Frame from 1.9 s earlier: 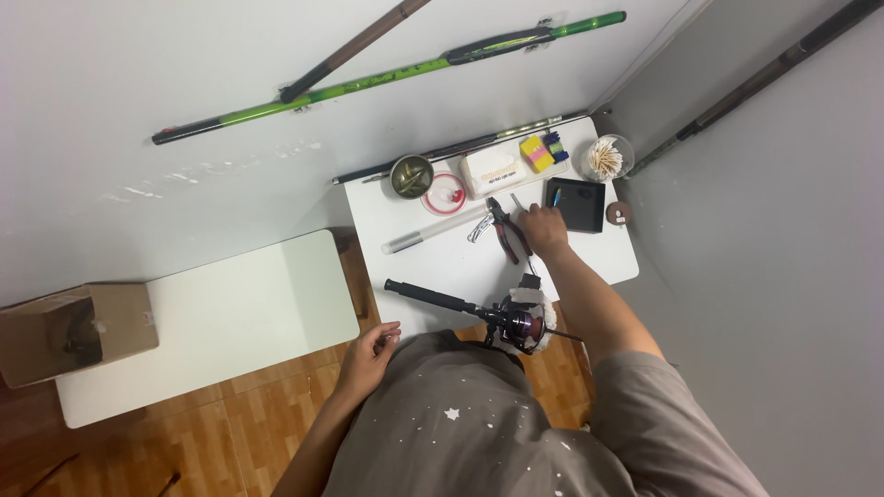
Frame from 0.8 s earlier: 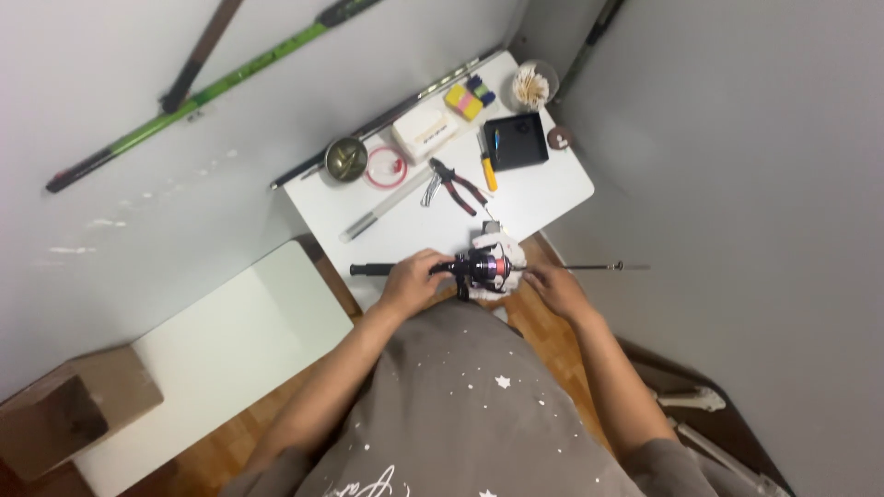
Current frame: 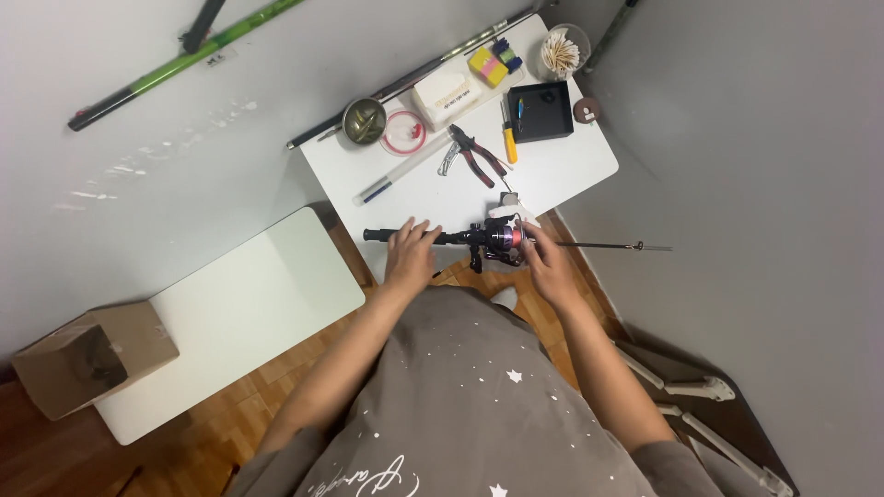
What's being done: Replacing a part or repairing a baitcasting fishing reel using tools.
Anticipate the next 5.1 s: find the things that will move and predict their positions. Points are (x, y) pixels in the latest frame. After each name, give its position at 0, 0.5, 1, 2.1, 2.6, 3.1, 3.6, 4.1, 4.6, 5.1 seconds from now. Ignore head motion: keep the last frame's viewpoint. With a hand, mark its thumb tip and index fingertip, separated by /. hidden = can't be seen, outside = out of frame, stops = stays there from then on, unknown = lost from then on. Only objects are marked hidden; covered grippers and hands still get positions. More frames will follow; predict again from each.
left hand: (431, 255)/(439, 228) (466, 255)/(447, 238) (474, 258)/(455, 243) (464, 233)/(471, 224) (471, 229)/(478, 227) (473, 228)/(472, 226) (475, 227)/(472, 225) (475, 224)/(473, 223) stops
right hand: (524, 242)/(523, 223) (519, 244)/(516, 231) (517, 244)/(513, 231) (512, 230)/(510, 214) (509, 243)/(507, 221) (507, 241)/(507, 219) (511, 255)/(531, 219) (470, 282)/(463, 283) (488, 266)/(475, 262) (487, 258)/(474, 259)

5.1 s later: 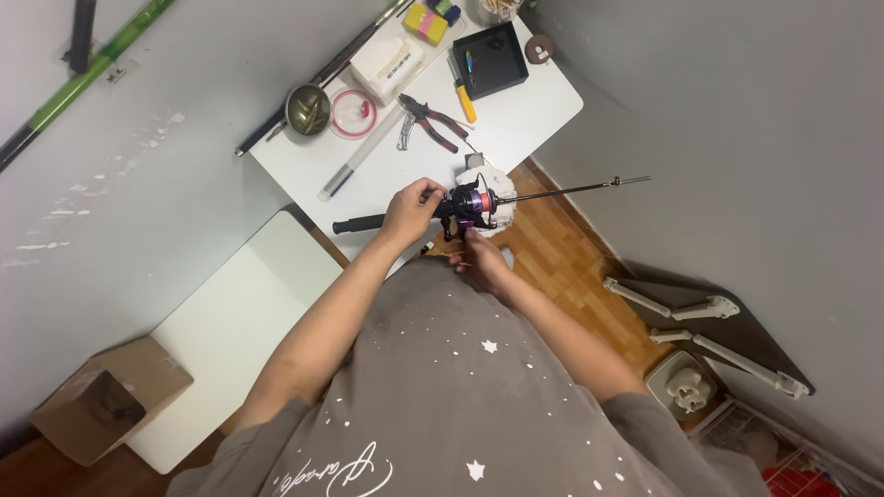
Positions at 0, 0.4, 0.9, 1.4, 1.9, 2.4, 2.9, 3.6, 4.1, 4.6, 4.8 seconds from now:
black reel crank handle: (450, 233) (453, 252) (455, 250) (453, 255) (451, 253) (444, 257) stops
left hand: (440, 192)/(442, 192) (439, 191)/(441, 191) (436, 189)/(439, 190) (434, 191)/(440, 191) (436, 190)/(439, 190) (444, 199)/(440, 183) (444, 202)/(442, 190) (454, 200)/(451, 181) (448, 193)/(449, 178) (459, 208)/(458, 177) (457, 209)/(457, 178)
right hand: (468, 230)/(457, 234) (464, 273)/(458, 283) (465, 277)/(458, 276) (459, 283)/(453, 280) (454, 284)/(450, 278) (477, 212)/(477, 205) (476, 208)/(473, 198) (477, 214)/(470, 209) (481, 214)/(474, 180) (473, 210)/(470, 211) (480, 217)/(478, 224)

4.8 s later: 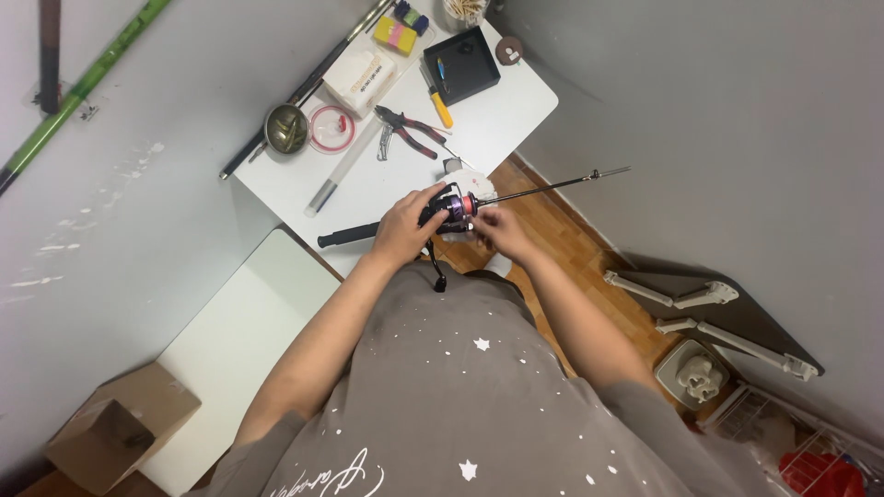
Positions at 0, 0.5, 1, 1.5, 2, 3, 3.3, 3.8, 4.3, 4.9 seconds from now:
left hand: (446, 214)/(443, 184) (447, 214)/(443, 185) (447, 218)/(444, 188) (445, 215)/(440, 186) (427, 212)/(413, 183) (425, 210)/(433, 200) (424, 208)/(431, 201) (423, 202)/(429, 205) (425, 201)/(428, 206) (425, 205)/(430, 197)
right hand: (472, 220)/(470, 227) (483, 228)/(481, 222) (471, 178)/(471, 176) (480, 228)/(481, 225) (485, 230)/(483, 230) (441, 268)/(437, 263) (442, 267)/(443, 275) (444, 248)/(426, 245) stops

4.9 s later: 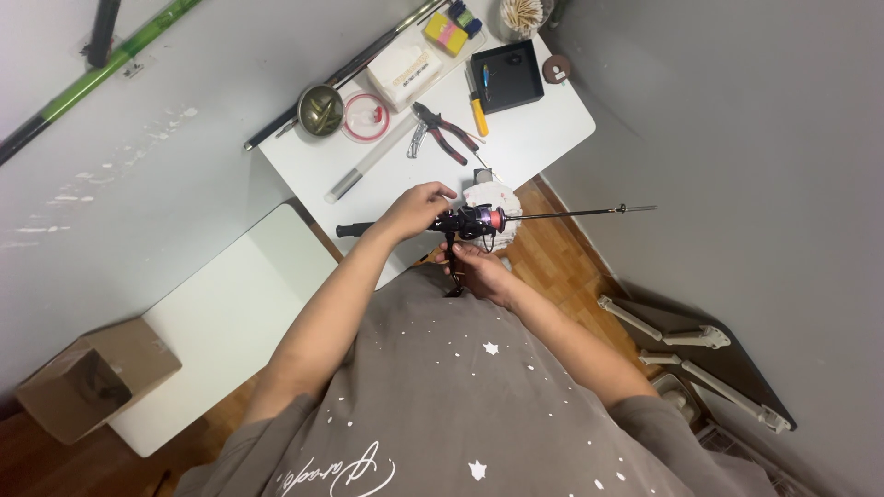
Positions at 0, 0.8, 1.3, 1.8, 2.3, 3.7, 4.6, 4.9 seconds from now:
black reel crank handle: (452, 269) (450, 267) (452, 268) (454, 270) (459, 273) (454, 279) (434, 264) (451, 240)
small black screw cap: hidden (445, 208) (437, 204) (421, 208) hidden hidden hidden hidden
left hand: (446, 205)/(452, 198) (448, 212)/(444, 199) (443, 212)/(449, 205) (425, 201)/(431, 205) (424, 224)/(431, 232) (458, 245)/(453, 247) (437, 258)/(431, 252) (448, 258)/(440, 270)
right hand: (454, 246)/(442, 250) (454, 247)/(440, 250) (456, 246)/(442, 251) (456, 245)/(444, 249) (460, 246)/(449, 249) (449, 263)/(457, 258) (453, 252)/(459, 239) (472, 231)/(471, 221)

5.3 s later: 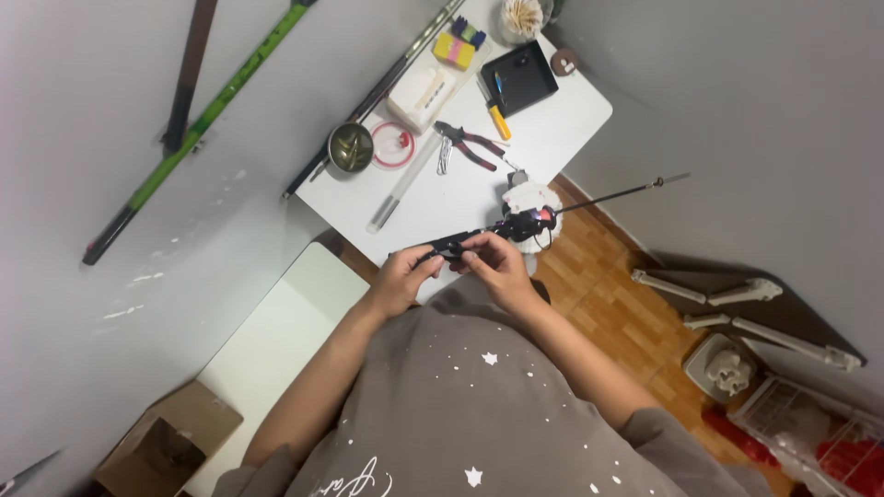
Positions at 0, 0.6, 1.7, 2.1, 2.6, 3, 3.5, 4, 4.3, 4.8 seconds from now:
purple and black spinning reel: (529, 224) (529, 224) (529, 224) (529, 224) (434, 258) (433, 246) (430, 235) (434, 240) (432, 240) (432, 260)
black reel crank handle: (445, 253) (443, 257) (441, 205) (453, 201) (488, 138) (485, 97) (516, 133) (515, 133) (514, 129) (473, 147)
small black screw cap: hidden hidden hidden hidden hidden hidden hidden (497, 141) (486, 184) (486, 184)
left hand: (440, 258)/(434, 274) (427, 250)/(437, 251) (473, 235)/(445, 196) (472, 232)/(455, 188) (455, 265)/(435, 232) (457, 268)/(438, 238) (457, 266)/(442, 240) stops
right hand: (468, 255)/(464, 247) (469, 255)/(469, 251) (480, 233)/(469, 211) (489, 219)/(480, 197) (496, 147)/(499, 134) (489, 117)/(498, 102) (522, 154)/(531, 137) (512, 154)/(525, 135) (520, 146)/(529, 133) (503, 202)/(494, 188)

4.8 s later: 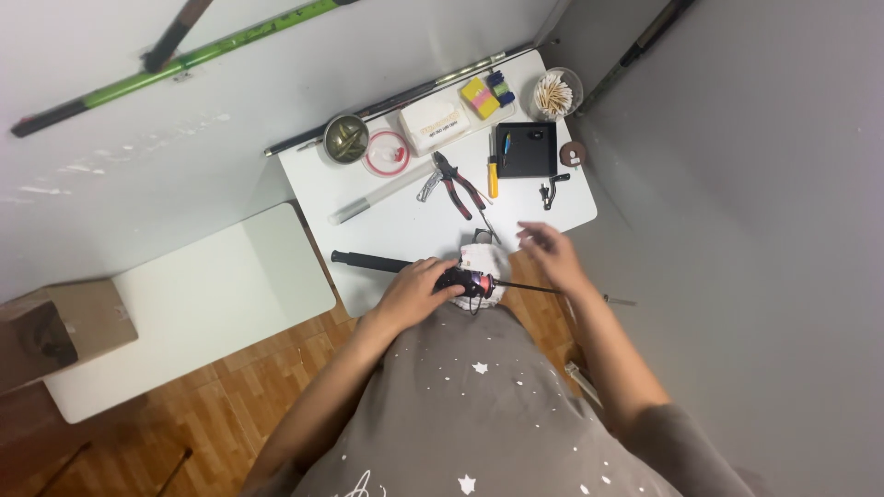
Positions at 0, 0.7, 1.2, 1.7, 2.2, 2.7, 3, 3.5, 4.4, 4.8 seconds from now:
purple and black spinning reel: (470, 283) (457, 276) (456, 275) (445, 273) (442, 273) (440, 273) (438, 276) (437, 273) stops
left hand: (461, 291)/(453, 262) (451, 284)/(454, 248) (448, 276)/(449, 246) (438, 271)/(440, 248) (437, 272)/(439, 248) (431, 270)/(434, 247) (431, 272)/(436, 249) (428, 269)/(431, 246) (424, 261)/(426, 239) (403, 248)/(403, 223)
right hand: (523, 242)/(518, 226) (489, 271)/(476, 264) (481, 278)/(476, 269) (459, 287)/(453, 266) (469, 261)/(462, 255) (459, 269)/(453, 268) (458, 271)/(450, 271) (463, 276)/(458, 274) stops

